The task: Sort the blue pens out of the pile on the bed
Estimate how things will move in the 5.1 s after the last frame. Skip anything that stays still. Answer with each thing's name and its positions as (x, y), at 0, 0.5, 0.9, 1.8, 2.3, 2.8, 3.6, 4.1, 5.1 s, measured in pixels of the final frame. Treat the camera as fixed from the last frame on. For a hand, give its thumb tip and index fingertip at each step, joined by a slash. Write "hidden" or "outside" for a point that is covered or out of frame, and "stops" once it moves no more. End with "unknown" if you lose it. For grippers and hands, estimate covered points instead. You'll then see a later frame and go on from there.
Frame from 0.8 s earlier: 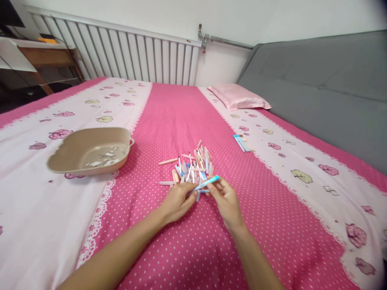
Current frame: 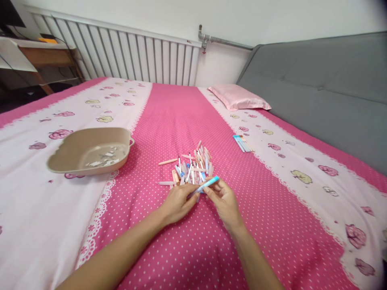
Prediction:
blue pen with translucent grip: (206, 185) (207, 187) (206, 190) (207, 189) (207, 190) (207, 192) (206, 190) (202, 192) (202, 193)
left hand: (199, 194)/(203, 194) (199, 195)/(203, 188) (197, 193)/(196, 190) (197, 192)/(196, 188) (198, 192)/(198, 188) (198, 194)/(198, 190) (198, 193)/(198, 189) (199, 194)/(198, 191) (199, 194)/(198, 192)
right hand: (206, 187)/(205, 180) (206, 187)/(207, 186) (205, 188)/(207, 186) (207, 188)/(207, 184) (205, 192)/(203, 189) (206, 190)/(202, 192) (206, 192)/(203, 188) (206, 191)/(202, 195) (206, 191)/(202, 197)

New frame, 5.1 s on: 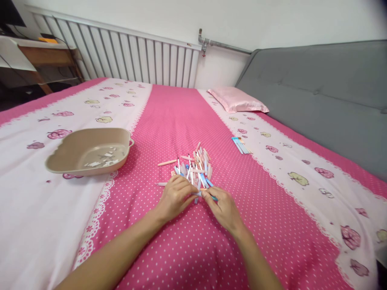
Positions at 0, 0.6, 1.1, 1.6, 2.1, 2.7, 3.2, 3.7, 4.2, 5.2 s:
blue pen with translucent grip: (201, 194) (203, 193) (202, 194) (203, 195) (200, 182) (162, 165) (168, 167) (178, 173) (194, 179) (200, 184)
left hand: (198, 195)/(197, 193) (198, 195)/(198, 191) (199, 196)/(197, 194) (196, 193)/(195, 195) (192, 187)/(192, 183) (164, 170)/(168, 168) (175, 175)/(175, 171) (181, 181)/(182, 181) (192, 185)/(192, 182) (194, 189)/(194, 187)
right hand: (205, 192)/(201, 198) (205, 194)/(201, 190) (204, 196)/(199, 193) (202, 196)/(195, 193) (206, 191)/(211, 174) (218, 192)/(218, 182) (218, 197)/(211, 183) (220, 192)/(219, 181) (216, 186)/(223, 179) (216, 185)/(218, 176)

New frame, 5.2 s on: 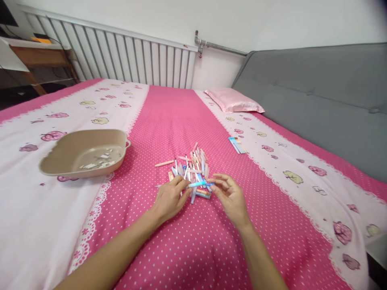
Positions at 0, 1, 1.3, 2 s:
blue pen with translucent grip: (197, 184) (201, 187) (188, 172) (187, 179)
small blue pen cap: (211, 185) (212, 185) (193, 161) (181, 158)
left hand: (191, 189)/(191, 187) (194, 192)/(195, 191) (187, 183)/(193, 183) (189, 183)/(196, 179)
right hand: (213, 185)/(214, 176) (216, 181)/(211, 173) (207, 187)/(205, 181) (193, 203)/(192, 197)

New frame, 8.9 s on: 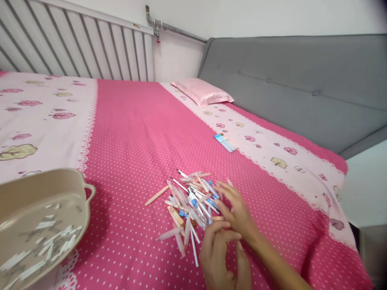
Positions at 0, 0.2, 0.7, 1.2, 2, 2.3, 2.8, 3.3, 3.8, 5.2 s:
pile of pastel pens and parts: (192, 203) (193, 202) (193, 201) (191, 198) stops
left hand: (233, 243)/(238, 237) (231, 239)/(230, 219) (233, 251)/(225, 217) (228, 239)/(213, 210) (215, 229)/(204, 203) (217, 229)/(206, 204) (218, 233)/(208, 206) (219, 236)/(211, 207) (220, 237)/(212, 208) (223, 237)/(222, 214)
right hand: (218, 200)/(214, 189) (227, 190)/(229, 179) (228, 193)/(222, 186) (215, 204)/(207, 190) (221, 198)/(216, 189) (221, 198)/(215, 191) (216, 202)/(210, 191) (218, 198)/(215, 191) (225, 194)/(221, 191) (217, 199)/(218, 197)

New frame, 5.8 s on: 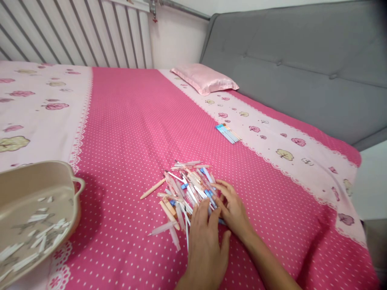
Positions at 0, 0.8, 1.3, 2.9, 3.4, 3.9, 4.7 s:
translucent pale blue pen barrel: hidden hidden hidden hidden hidden (234, 237) (223, 215)
white pen refill: (187, 234) (187, 234) (187, 234) (187, 234) (188, 244) (236, 194) (255, 192)
right hand: (215, 195)/(211, 185) (215, 195)/(216, 182) (218, 192)/(218, 180) (208, 219)/(203, 218) (187, 241)/(181, 245) (241, 194)/(240, 183) (260, 188)/(268, 171)

